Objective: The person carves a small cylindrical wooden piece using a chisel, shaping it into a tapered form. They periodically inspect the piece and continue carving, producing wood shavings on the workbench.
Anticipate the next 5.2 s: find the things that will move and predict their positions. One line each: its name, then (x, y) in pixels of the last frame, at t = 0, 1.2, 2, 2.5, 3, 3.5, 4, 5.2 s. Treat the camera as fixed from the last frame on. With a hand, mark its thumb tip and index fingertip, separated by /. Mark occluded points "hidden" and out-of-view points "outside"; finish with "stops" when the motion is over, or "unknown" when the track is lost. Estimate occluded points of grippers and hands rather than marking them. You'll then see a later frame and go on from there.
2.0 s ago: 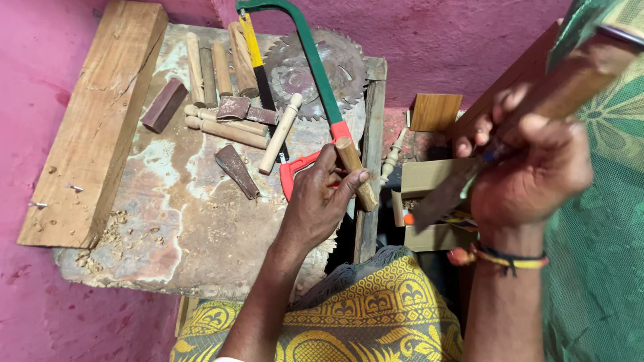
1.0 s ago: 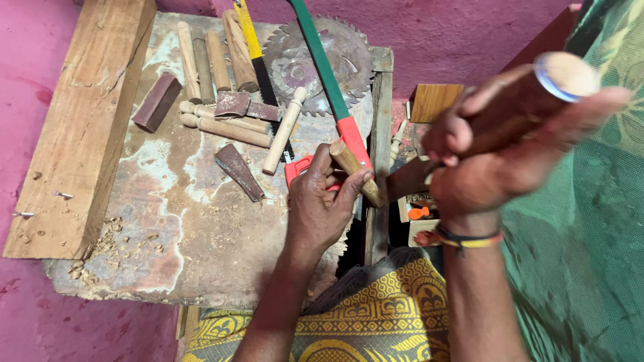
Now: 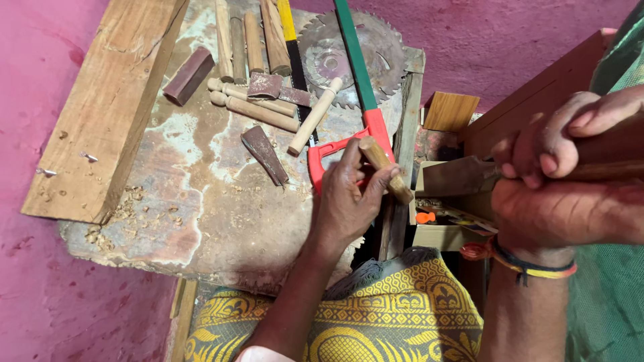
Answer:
short cylindrical wooden dowel: (385, 170) (387, 168) (377, 173) (370, 174) (371, 177) (372, 177) (371, 178) (378, 185)
wide chisel with wooden handle: (574, 164) (547, 168) (492, 174) (519, 178) (511, 182) (506, 174) (537, 175) (522, 178)
left hand: (395, 165)/(379, 145) (401, 166)/(376, 148) (382, 168)/(368, 158) (374, 169)/(361, 163) (376, 172)/(363, 162) (378, 172)/(363, 166) (376, 172)/(362, 165) (384, 185)/(377, 178)
right hand: outside/(561, 143) outside/(508, 154) (599, 198)/(476, 156) (605, 205)/(479, 163) (627, 210)/(482, 171) (608, 191)/(478, 156) outside/(502, 181) (618, 198)/(475, 171)

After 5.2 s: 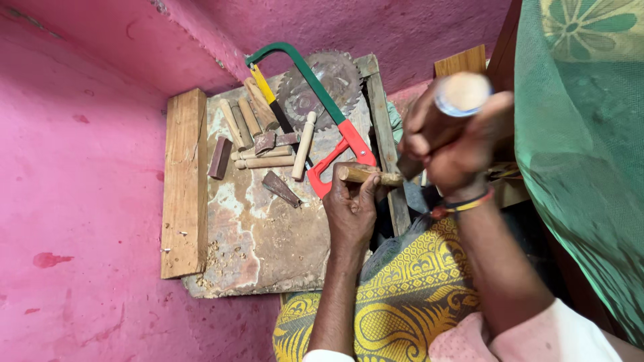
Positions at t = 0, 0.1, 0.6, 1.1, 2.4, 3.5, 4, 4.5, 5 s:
wide chisel with wooden handle: (439, 128) (460, 123) (430, 132) (457, 124) (468, 119) (435, 130) (429, 132) (430, 130) (454, 124)
left hand: (374, 174)/(366, 171) (373, 174)/(365, 172) (376, 171)/(367, 169) (377, 171)/(366, 169) (380, 168)/(368, 168) (378, 181)/(371, 176) (379, 176)/(370, 173) (381, 181)/(375, 175) (382, 186)/(377, 178)
right hand: (500, 114)/(415, 136) (528, 112)/(427, 136) (542, 97)/(433, 129) (562, 113)/(442, 136) (579, 107)/(451, 137) (555, 98)/(439, 129) (528, 107)/(424, 136) (518, 102)/(429, 138) (550, 103)/(444, 137)

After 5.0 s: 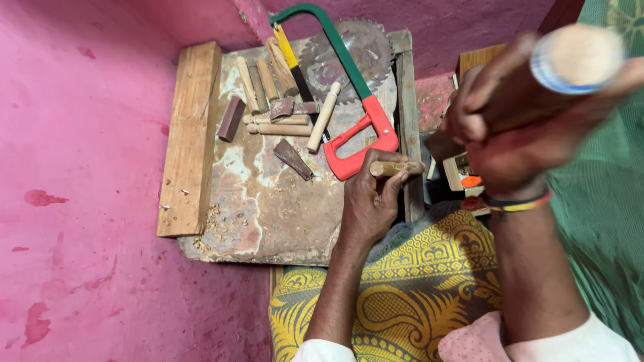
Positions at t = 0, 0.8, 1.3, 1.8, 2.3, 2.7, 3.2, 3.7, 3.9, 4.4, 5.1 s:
short cylindrical wooden dowel: (396, 168) (388, 171) (294, 184) (289, 182) (281, 178) (278, 176) (293, 171) (294, 171) (295, 170) (295, 172) (294, 182)
wide chisel with wooden handle: (503, 109) (491, 101) (402, 154) (351, 207) (353, 204) (358, 200) (363, 194) stops
left hand: (404, 169)/(400, 159) (390, 171)/(386, 162) (263, 178)/(271, 160) (255, 179)/(279, 164) (250, 181)/(256, 162) (248, 183)/(259, 164) (272, 176)/(280, 168) (280, 177)/(281, 165) (289, 178)/(285, 163) (308, 174)/(303, 158) (309, 184)/(297, 174)
right hand: (620, 95)/(485, 123) (602, 88)/(482, 112) (412, 67)/(393, 97) (319, 168)/(317, 176) (323, 163)/(319, 167) (330, 156)/(325, 159) (343, 140)/(336, 148) (345, 140)/(341, 146) (345, 139)/(341, 145) (344, 141)/(341, 150) (340, 145)/(332, 152)

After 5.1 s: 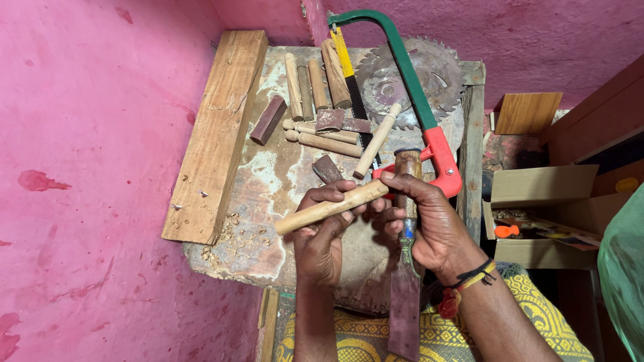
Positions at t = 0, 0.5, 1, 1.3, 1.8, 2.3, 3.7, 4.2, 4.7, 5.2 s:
short cylindrical wooden dowel: (332, 206) (333, 208) (336, 203) (346, 189) (339, 185) (334, 189) (331, 189) (329, 185) (315, 189) (282, 191)
left hand: (349, 212)/(339, 198) (352, 216)/(341, 205) (346, 211)/(337, 190) (337, 206)/(329, 181) (325, 196)/(322, 178) (321, 196)/(317, 182) (334, 197)/(333, 184) (303, 192)/(309, 170) (306, 195)/(319, 170) (264, 198)/(285, 170)
right hand: (392, 176)/(380, 181) (393, 174)/(383, 177) (394, 173)/(388, 177) (408, 161)/(403, 166) (403, 164)/(396, 171) (398, 171)/(390, 180) (395, 173)/(389, 182) (392, 178)/(385, 184) (383, 184)/(373, 191) (398, 165)/(382, 182)

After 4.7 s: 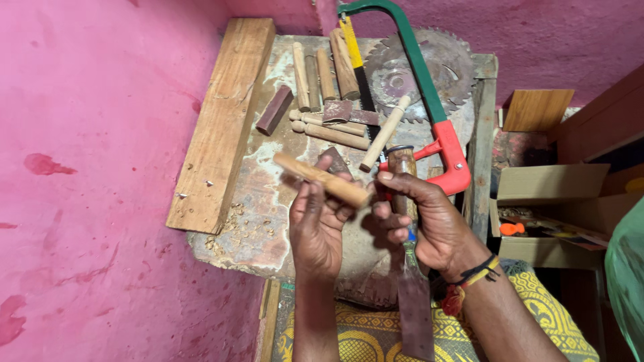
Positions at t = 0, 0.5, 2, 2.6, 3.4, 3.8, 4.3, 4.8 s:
short cylindrical wooden dowel: (322, 180) (288, 182) (325, 167) (325, 172) (335, 174) (322, 176) stops
left hand: (312, 186)/(325, 162) (270, 188)/(291, 161) (323, 185)/(332, 155) (328, 186)/(335, 158) (324, 182)/(347, 161) (307, 178)/(336, 175) (303, 179)/(331, 178) (308, 180)/(331, 180)
right hand: (391, 177)/(381, 183) (407, 158)/(390, 174) (401, 165)/(387, 179) (395, 171)/(383, 180) (394, 169)/(385, 179) (397, 168)/(386, 178) (400, 164)/(388, 181) (402, 164)/(388, 181)

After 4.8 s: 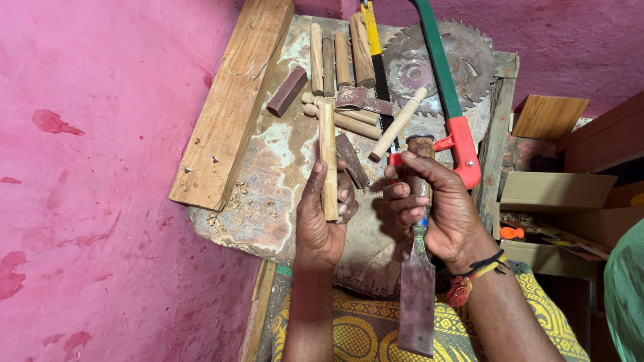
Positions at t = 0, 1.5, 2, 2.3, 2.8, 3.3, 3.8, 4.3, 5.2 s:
short cylindrical wooden dowel: (328, 162) (437, 185) (449, 194) (449, 193) (467, 192) (465, 188) stops
wide chisel with wooden handle: (420, 227) outside outside outside outside (618, 197) outside (616, 205) outside
left hand: (317, 164)/(340, 167) (442, 190)/(434, 173) (454, 187)/(437, 166) (459, 186)/(436, 171) (480, 189)/(455, 173) (475, 183)/(451, 154) (473, 182)/(445, 149) (472, 183)/(446, 150) (478, 185)/(450, 157)
right hand: (414, 157)/(398, 172) outside outside outside outside outside outside outside/(639, 203) outside/(643, 193)

